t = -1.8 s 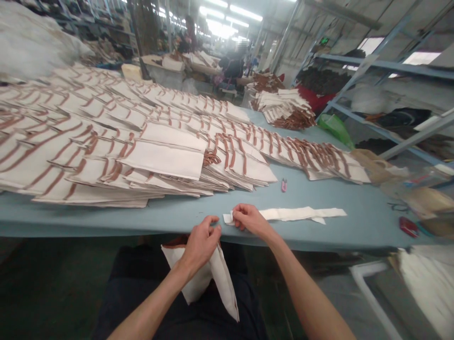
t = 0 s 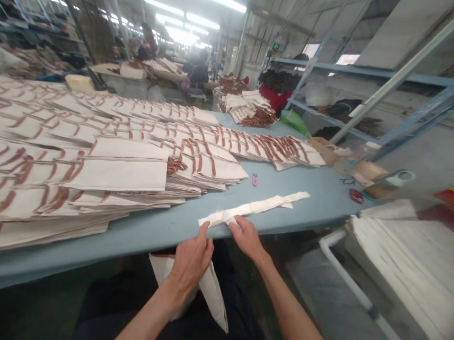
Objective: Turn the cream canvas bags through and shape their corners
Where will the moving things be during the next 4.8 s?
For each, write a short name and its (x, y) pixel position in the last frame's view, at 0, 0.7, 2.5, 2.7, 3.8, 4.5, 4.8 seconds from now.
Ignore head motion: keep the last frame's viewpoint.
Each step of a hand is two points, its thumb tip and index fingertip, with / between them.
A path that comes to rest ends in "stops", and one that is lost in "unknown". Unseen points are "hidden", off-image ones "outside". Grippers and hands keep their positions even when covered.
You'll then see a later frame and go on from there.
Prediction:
cream canvas bag with brown lining: (202, 286) (202, 286) (202, 286) (200, 313) outside outside outside
short white fabric strip: (231, 217) (255, 206) (151, 273) (156, 292) (126, 309) outside outside
left hand: (207, 238)/(207, 222) (215, 231)/(215, 218) (188, 323)/(211, 289) (127, 310)/(176, 270) (149, 312)/(167, 319) (112, 316)/outside (116, 328)/outside
right hand: (226, 221)/(229, 227) (252, 201)/(248, 202) (152, 275)/(141, 312) (164, 290)/(174, 326) (134, 313)/(138, 301) (128, 334)/outside (135, 328)/outside

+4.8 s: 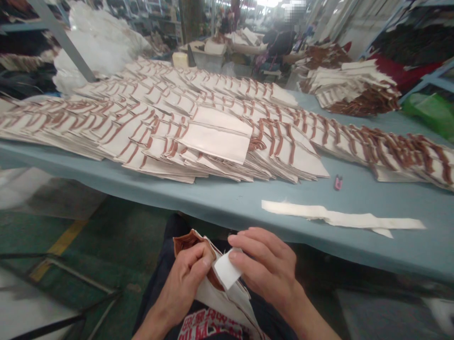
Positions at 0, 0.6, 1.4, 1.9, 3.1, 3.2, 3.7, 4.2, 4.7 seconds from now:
cream canvas bag with brown lining: (219, 287) (197, 270) (199, 261) (198, 263) (190, 260) (187, 258) (200, 271) (200, 276) (193, 264)
short white fabric strip: (228, 268) (231, 267) (226, 259) (224, 260) (213, 268) (213, 274) (220, 300) (220, 304) (221, 289)
left hand: (214, 252)/(209, 276) (204, 250)/(207, 265) (212, 235)/(197, 264) (210, 237)/(200, 263) (203, 257)/(204, 266) (199, 260)/(201, 270) (199, 268)/(195, 278) (198, 273)/(193, 280) (198, 267)/(202, 278)
right hand: (236, 261)/(227, 262) (230, 255)/(241, 283) (218, 245)/(230, 257) (218, 245)/(228, 258) (206, 253)/(217, 263) (202, 257)/(216, 266) (196, 266)/(214, 275) (203, 269)/(214, 278) (202, 258)/(216, 266)

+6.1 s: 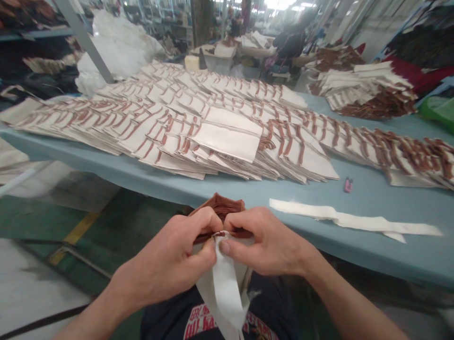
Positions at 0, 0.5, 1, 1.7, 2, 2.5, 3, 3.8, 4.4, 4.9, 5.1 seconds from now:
cream canvas bag with brown lining: (216, 263) (223, 267) (222, 267) (210, 272) (212, 271) (222, 260) (222, 264) (213, 264) (217, 276) (224, 277) (224, 279)
short white fabric strip: (227, 291) (216, 290) (220, 296) (219, 306) (216, 309) (215, 301) (211, 297) (208, 305) (208, 313) (215, 304) (218, 304)
left hand: (209, 241)/(214, 247) (207, 240)/(217, 253) (208, 246)/(225, 252) (205, 254)/(192, 270) (212, 251)/(199, 273) (223, 248)/(197, 258) (212, 241)/(202, 259) (214, 259)/(190, 271) (202, 259)/(197, 274) (209, 260)/(197, 270) (214, 254)/(197, 265)
right hand: (223, 244)/(243, 247) (220, 246)/(233, 250) (226, 249)/(232, 251) (230, 262)/(227, 271) (230, 259)/(231, 269) (229, 247)/(235, 266) (227, 255)/(225, 267) (218, 255)/(230, 273) (219, 270)/(229, 286) (209, 267)/(238, 266) (211, 264)/(238, 266)

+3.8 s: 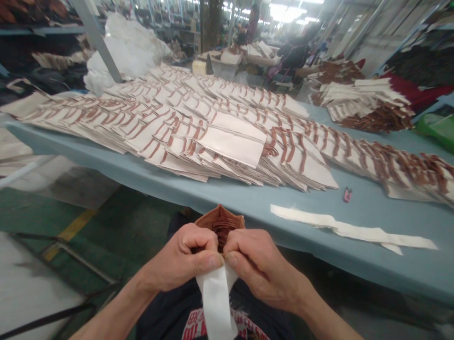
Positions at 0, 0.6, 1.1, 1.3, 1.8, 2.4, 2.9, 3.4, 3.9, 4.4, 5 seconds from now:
cream canvas bag with brown lining: (220, 264) (224, 276) (231, 277) (231, 280) (199, 287) (240, 312) (245, 298) (220, 286) (209, 269) (211, 277) (226, 261)
short white fabric strip: (216, 304) (216, 312) (222, 303) (225, 304) (155, 310) (186, 328) (215, 313) (169, 301) (203, 303) (193, 312) (217, 282)
left hand: (223, 260)/(196, 270) (213, 259)/(203, 274) (219, 260)/(202, 270) (223, 254)/(203, 265) (162, 259)/(163, 266) (216, 254)/(224, 251) (246, 250)/(249, 262) (222, 247)/(224, 257) (217, 231)/(221, 244) (220, 226)/(213, 236) (226, 227)/(232, 241)
right hand: (226, 256)/(236, 274) (228, 270)/(235, 287) (219, 267)/(243, 268) (221, 263)/(242, 268) (239, 268)/(232, 255) (293, 310)/(298, 289) (280, 259)/(279, 255) (254, 248)/(256, 236) (233, 229)/(226, 235) (229, 227)/(225, 237) (237, 230)/(236, 237)

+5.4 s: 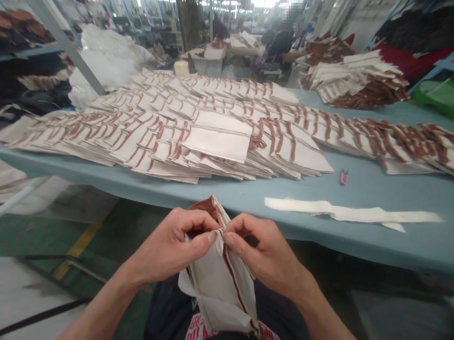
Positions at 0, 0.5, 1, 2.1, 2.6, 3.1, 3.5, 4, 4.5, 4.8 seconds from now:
cream canvas bag with brown lining: (220, 272) (217, 267) (211, 266) (214, 276) (210, 268) (211, 273) (215, 272) (218, 277) (199, 296) (199, 300)
short white fabric strip: (209, 302) (208, 301) (206, 297) (197, 307) (206, 305) (205, 309) (203, 303) (190, 292) (155, 322) (159, 319)
left hand: (213, 235)/(217, 249) (217, 235)/(219, 249) (210, 232)/(217, 249) (211, 247)/(219, 260) (210, 242)/(212, 253) (219, 249)/(215, 259) (206, 252)/(219, 257) (212, 243)/(211, 254) (191, 252)/(188, 263) (187, 250)/(190, 262)
right hand: (224, 235)/(228, 246) (228, 234)/(227, 245) (226, 235)/(220, 242) (227, 242)/(234, 250) (225, 240)/(228, 247) (218, 240)/(228, 246) (219, 237)/(230, 246) (227, 229)/(225, 234) (208, 252)/(209, 254) (208, 251)/(210, 256)

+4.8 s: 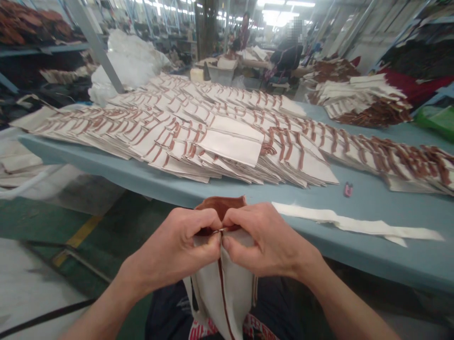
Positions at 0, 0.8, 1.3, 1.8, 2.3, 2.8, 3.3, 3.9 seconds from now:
cream canvas bag with brown lining: (223, 279) (224, 264) (230, 272) (226, 277) (225, 285) (233, 288) (240, 280) (242, 283)
left hand: (211, 235)/(213, 246) (219, 225)/(213, 241) (218, 231)/(228, 231) (208, 232)/(219, 233) (228, 242)/(204, 245) (230, 223)/(230, 236) (248, 225)/(222, 244) (246, 226)/(224, 251)
right hand: (230, 238)/(232, 243) (233, 230)/(239, 235) (234, 226)/(237, 233) (236, 238)/(238, 240) (232, 246)/(236, 252) (250, 241)/(251, 252) (249, 236)/(255, 249) (247, 244)/(261, 255)

